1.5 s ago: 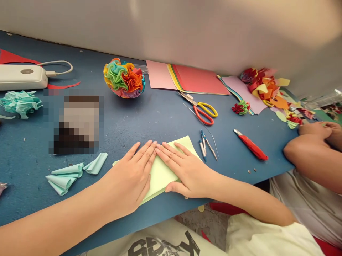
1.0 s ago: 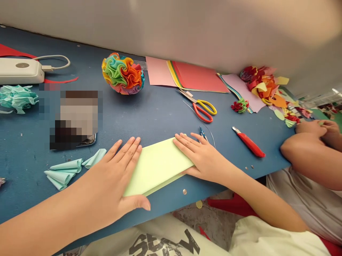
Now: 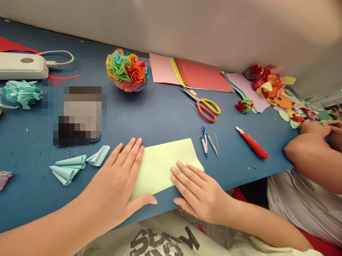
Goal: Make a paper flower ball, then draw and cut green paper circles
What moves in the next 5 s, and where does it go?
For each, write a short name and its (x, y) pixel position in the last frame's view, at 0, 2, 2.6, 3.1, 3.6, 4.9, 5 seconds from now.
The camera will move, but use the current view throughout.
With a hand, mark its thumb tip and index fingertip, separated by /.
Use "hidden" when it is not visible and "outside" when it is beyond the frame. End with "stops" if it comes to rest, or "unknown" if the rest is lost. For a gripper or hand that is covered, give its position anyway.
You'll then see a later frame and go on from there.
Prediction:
folded light green paper: (160, 167) (165, 154) stops
blue and silver drawing compass: (207, 140) (207, 140) (185, 150) (155, 149) (150, 149) (151, 144) (151, 143)
left hand: (157, 199)/(146, 150) (126, 217)/(146, 195) (141, 186)/(143, 178) (137, 193)/(143, 183) (132, 187)/(141, 177) (132, 185)/(141, 176) (134, 189)/(144, 176)
right hand: (176, 194)/(172, 178) (200, 127)/(204, 130) (199, 133)/(209, 139) (158, 142)/(166, 150) (159, 140)/(163, 144) (162, 139)/(160, 139) (162, 138)/(162, 136)

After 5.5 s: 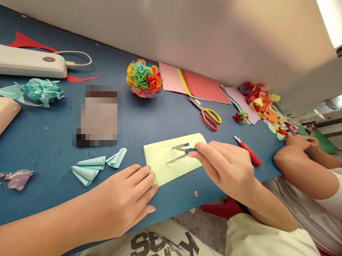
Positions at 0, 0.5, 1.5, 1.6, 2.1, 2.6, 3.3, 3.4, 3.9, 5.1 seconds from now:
blue and silver drawing compass: (183, 152) (183, 172) (224, 140) (224, 142) (219, 148) stops
left hand: (153, 204)/(160, 189) (152, 204)/(160, 190) (150, 178)/(158, 170) (152, 171)/(159, 160) (155, 175)/(164, 163) (151, 179)/(162, 166) (157, 204)/(166, 166) (156, 210)/(166, 168) (157, 215)/(166, 170) (156, 219)/(170, 177)
right hand: (194, 154)/(197, 156) (189, 174)/(198, 183) (224, 124)/(223, 128) (220, 132)/(219, 135) (228, 118)/(225, 121) (197, 98)/(199, 97) (161, 152)/(163, 156) (162, 150)/(162, 153) (163, 152)/(164, 154) (169, 148)/(171, 152)

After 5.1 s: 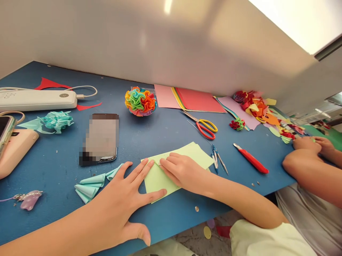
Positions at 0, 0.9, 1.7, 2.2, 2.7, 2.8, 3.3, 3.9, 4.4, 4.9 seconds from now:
small white eraser: hidden hidden (175, 157) (177, 168) hidden hidden hidden hidden hidden (203, 153)
left hand: (155, 238)/(167, 190) (162, 236)/(169, 183) (175, 219)/(177, 172) (175, 230)/(182, 182) (166, 182)/(171, 162) (166, 181)/(171, 163) (166, 184)/(175, 167) (167, 185)/(175, 168) (173, 197)/(174, 168) (162, 177)/(166, 161)
right hand: (165, 161)/(168, 165) (172, 160)/(167, 158) (174, 159)/(172, 160) (182, 173)/(179, 174) (182, 171)/(178, 170) (182, 176)/(178, 177) (184, 174)/(179, 175) (183, 182)/(180, 185) (182, 187)/(179, 190) (196, 150)/(193, 150)

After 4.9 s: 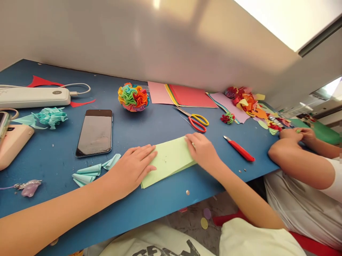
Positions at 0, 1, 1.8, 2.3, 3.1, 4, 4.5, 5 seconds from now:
small white eraser: (193, 144) (193, 136) stops
left hand: (154, 166)/(158, 153) (141, 148)/(138, 153) (143, 157)/(151, 157) (140, 167)/(151, 154) (148, 167)/(152, 154) (146, 168)/(153, 154) (148, 168)/(155, 154) (154, 178)/(163, 157)
right hand: (187, 141)/(184, 142) (164, 142)/(166, 144) (158, 166)/(152, 159) (152, 217)/(141, 171) (156, 243)/(152, 186) (193, 159)/(199, 152) (177, 172)/(172, 166) (176, 176)/(172, 167)

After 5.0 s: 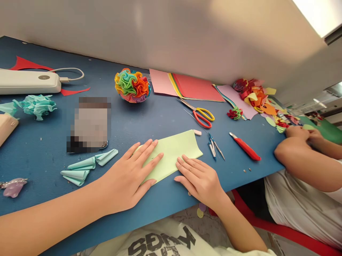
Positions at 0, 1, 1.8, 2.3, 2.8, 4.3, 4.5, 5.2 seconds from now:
blue and silver drawing compass: (214, 145) (214, 145) (214, 149) (228, 141) (166, 146) (151, 145) (151, 141) (144, 151)
left hand: (154, 178)/(164, 156) (153, 181)/(168, 163) (152, 197)/(161, 174) (144, 172)/(158, 156) (143, 185)/(154, 186) (140, 202)/(152, 191) (141, 203)/(152, 190) (140, 221)/(148, 204)
right hand: (178, 176)/(174, 166) (170, 158)/(168, 138) (206, 134)/(207, 135) (238, 118)/(241, 118) (182, 143)/(182, 149) (169, 143)/(161, 143) (167, 141)/(160, 139) (164, 148)/(152, 149)

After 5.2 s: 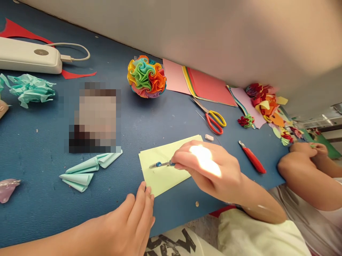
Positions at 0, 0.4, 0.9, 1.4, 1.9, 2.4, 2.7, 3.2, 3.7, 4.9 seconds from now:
blue and silver drawing compass: (165, 164) (165, 177) (169, 152) (188, 159) (182, 184) (163, 184) (173, 189) (188, 176) (189, 163) (227, 152)
left hand: (146, 232)/(156, 214) (146, 235)/(156, 214) (148, 233)/(154, 215) (150, 228)/(156, 211) (147, 225)/(154, 208) (149, 225)/(154, 207) (148, 225)/(155, 207) (150, 220)/(154, 209) (151, 204)/(155, 201) (157, 209)/(166, 192)
right hand: (186, 161)/(175, 164) (190, 170)/(173, 178) (185, 149)/(181, 147) (204, 162)/(209, 169) (194, 184)/(211, 194) (168, 189)/(208, 205) (193, 193)/(216, 216) (222, 174)/(225, 195) (228, 168)/(224, 186) (272, 156)/(252, 152)

